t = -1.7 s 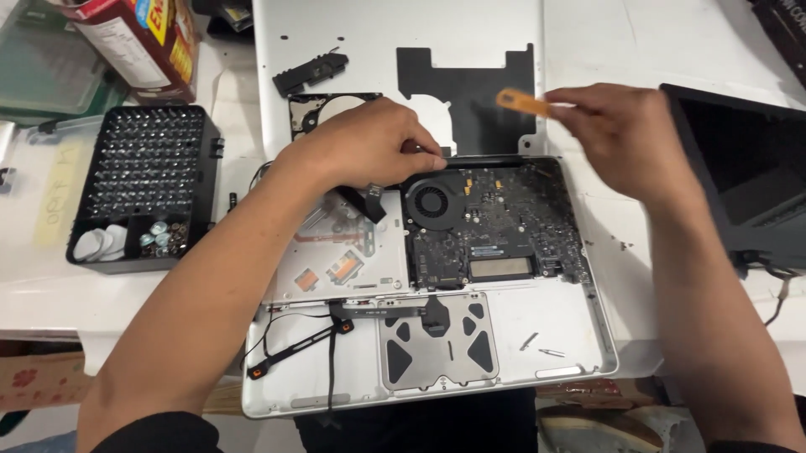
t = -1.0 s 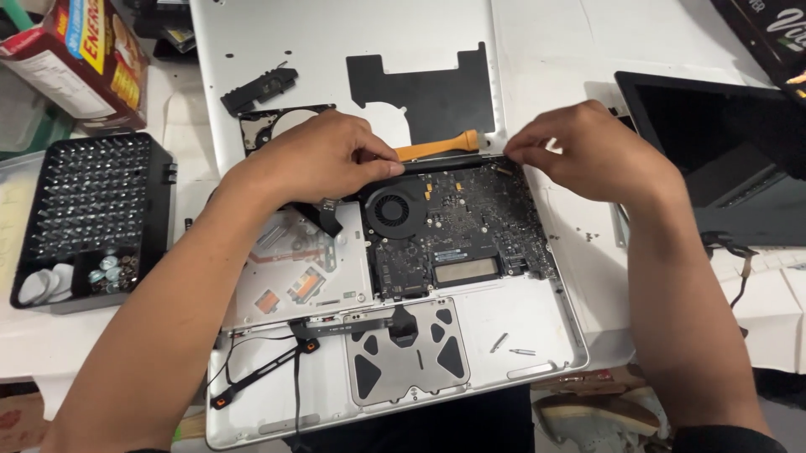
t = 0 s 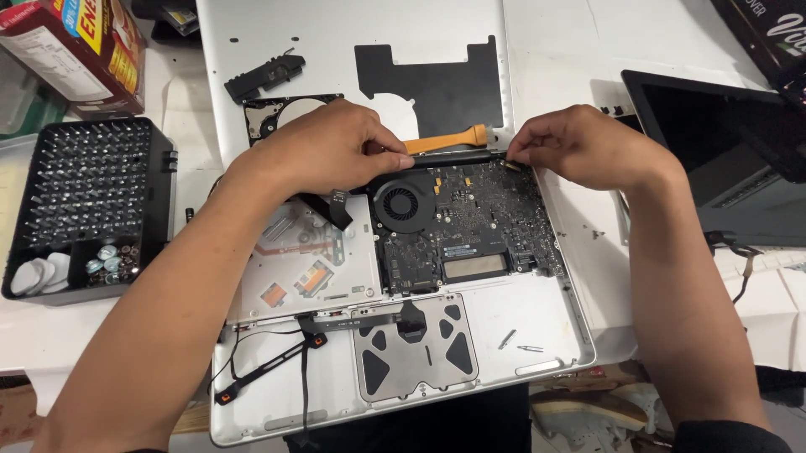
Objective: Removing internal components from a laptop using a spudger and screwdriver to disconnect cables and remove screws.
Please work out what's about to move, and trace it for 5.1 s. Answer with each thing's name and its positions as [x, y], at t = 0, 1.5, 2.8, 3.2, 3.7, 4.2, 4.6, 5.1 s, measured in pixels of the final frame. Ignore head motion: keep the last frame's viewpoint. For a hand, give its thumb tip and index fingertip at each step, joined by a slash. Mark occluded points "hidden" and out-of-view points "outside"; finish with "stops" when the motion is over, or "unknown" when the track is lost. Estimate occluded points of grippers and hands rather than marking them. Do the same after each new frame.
right hand: [523, 155]/[510, 163] [530, 160]/[512, 159] [522, 157]/[513, 163] [520, 170]/[518, 171] [529, 167]/[526, 169] [529, 166]/[526, 165] [529, 165]/[525, 166] [530, 149]/[528, 155]

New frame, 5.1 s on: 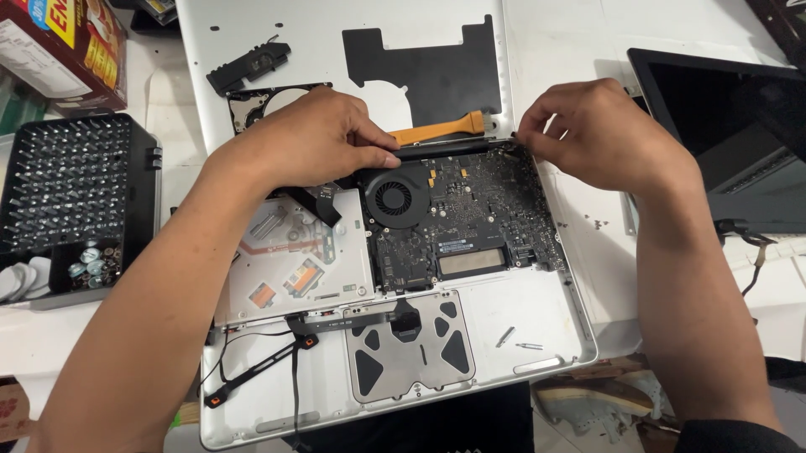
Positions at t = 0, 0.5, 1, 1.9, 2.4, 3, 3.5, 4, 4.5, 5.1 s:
orange plastic spudger: [437, 128] [437, 128] [437, 128] [437, 128] [436, 133] [350, 250] [268, 258] [273, 272] [282, 266] [282, 266]
left hand: [395, 162]/[397, 152] [395, 163]/[397, 153] [389, 149]/[397, 155] [381, 94]/[389, 102] [372, 92]/[385, 103] [373, 60]/[388, 86] [362, 54]/[377, 81] [366, 57]/[382, 77] [376, 70]/[379, 91] [325, 6]/outside
right hand: [529, 137]/[528, 143] [524, 129]/[523, 133] [527, 124]/[520, 129] [476, 115]/[467, 104] [452, 136]/[442, 125] [371, 273]/[353, 261] [275, 280]/[272, 281] [323, 324]/[284, 341] [693, 276]/[674, 255] [607, 336]/[597, 325]

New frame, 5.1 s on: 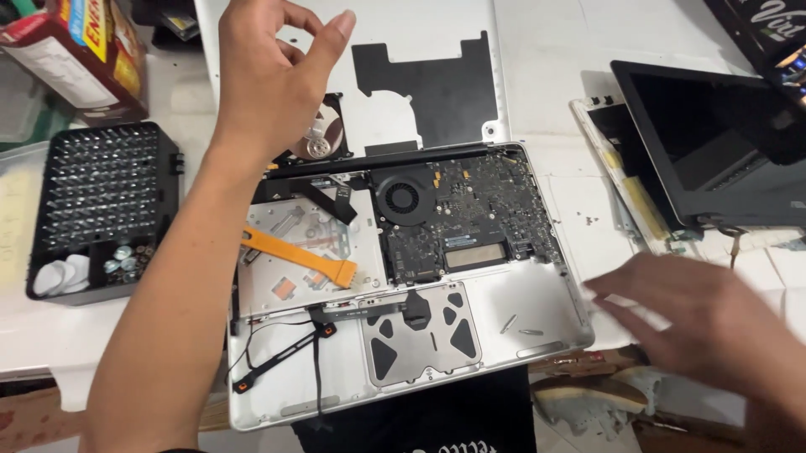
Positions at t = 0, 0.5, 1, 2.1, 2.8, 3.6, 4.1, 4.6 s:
small silver screwdriver bit: [508, 323] [510, 337] [508, 328] [530, 312] [520, 304] stops
left hand: [345, 16]/[326, 10] outside [382, 81]/[365, 100] [337, 32]/[325, 54] [374, 108]/[369, 119] [394, 161]/[410, 150] stops
right hand: [600, 311]/[591, 301] [538, 353]/[516, 325] [531, 342]/[521, 329] [542, 321]/[549, 315] [529, 318]/[533, 304] [516, 138]/[487, 137] [503, 151]/[489, 148] [506, 166]/[499, 153]

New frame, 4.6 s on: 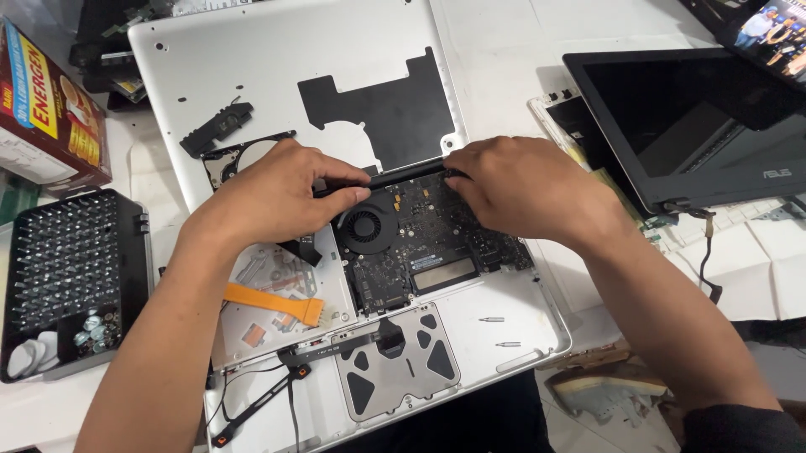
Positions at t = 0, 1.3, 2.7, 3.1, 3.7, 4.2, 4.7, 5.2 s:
precision screwdriver with taped handle: hidden hidden hidden hidden hidden [168, 343] [168, 343] [162, 298]
left hand: [348, 195]/[367, 187] [354, 201]/[368, 192] [297, 168]/[304, 180] [290, 181]/[283, 203] [290, 177]/[243, 216] [136, 105]/[162, 75] [164, 327]/[130, 361] [170, 376]/[179, 342]
right hand: [461, 186]/[455, 171] [451, 162]/[441, 148] [452, 161]/[450, 151] [451, 171]/[447, 157] [458, 165]/[455, 155] stops

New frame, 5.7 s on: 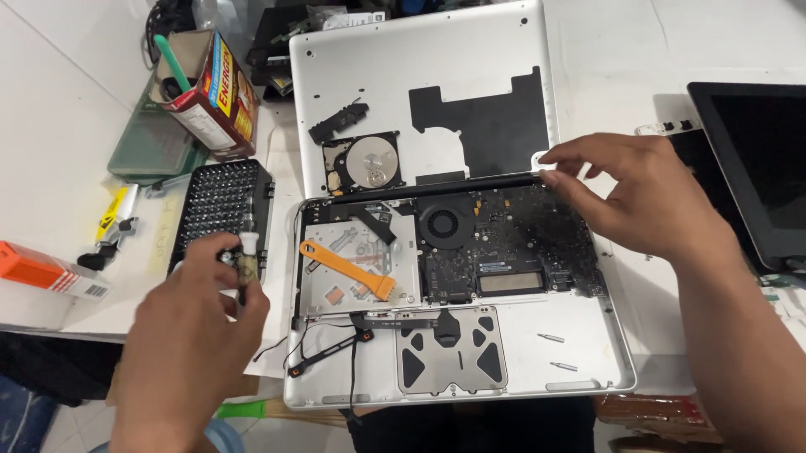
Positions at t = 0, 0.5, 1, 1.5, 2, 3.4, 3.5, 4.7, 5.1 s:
precision screwdriver with taped handle: [247, 268] [500, 196] [516, 190] [498, 205] [491, 201] [481, 224] [475, 231] [479, 217] [517, 186]
left hand: [253, 290]/[234, 245] [493, 230]/[501, 143] [490, 198]/[499, 162] [472, 209]/[446, 210] [463, 198]/[426, 215] [472, 233]/[430, 234] [468, 230]/[430, 237] [469, 217]/[435, 224] [466, 190]/[452, 193]
right hand: [550, 184]/[546, 162] [506, 238]/[481, 178] [507, 214]/[492, 180] [499, 222]/[484, 198] [500, 217]/[485, 185] [484, 229]/[479, 213] [483, 221]/[469, 218] [482, 231]/[479, 213] [513, 204]/[525, 176]

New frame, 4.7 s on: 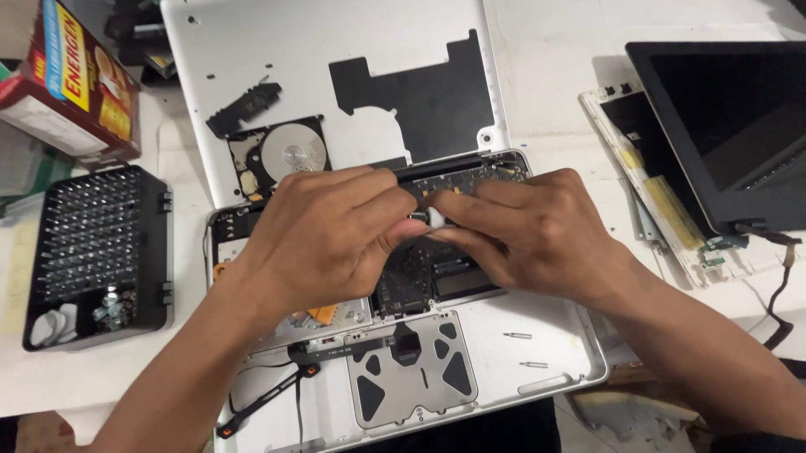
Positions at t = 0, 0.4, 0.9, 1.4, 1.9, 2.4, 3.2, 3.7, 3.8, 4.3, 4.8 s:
precision screwdriver with taped handle: [437, 218] [478, 178] [658, 90] [641, 99] [649, 86] [625, 90] [505, 154] [489, 156] [487, 157] [489, 150] [483, 155]
small silver screwdriver bit: [534, 365] [534, 365] [534, 365] hidden hidden hidden [416, 205] [394, 190] [393, 188] [389, 172] [383, 173]
left hand: [425, 220]/[385, 230] [418, 186]/[400, 189] [509, 314]/[507, 301] [522, 379]/[519, 383] [525, 377]/[516, 369] [449, 296]/[449, 302] [410, 217]/[404, 221] [393, 198]/[392, 197] [390, 194]/[389, 191] [382, 174]/[384, 172] [379, 174]/[380, 177]
right hand: [440, 230]/[434, 208] [474, 198]/[485, 163] [738, 43]/outside [695, 48]/[744, 21] [706, 33]/[755, 16] [660, 35]/[702, 6] [521, 122]/[569, 111] [505, 143]/[560, 132] [503, 145]/[552, 128] [515, 135]/[554, 132] [508, 142]/[548, 142]

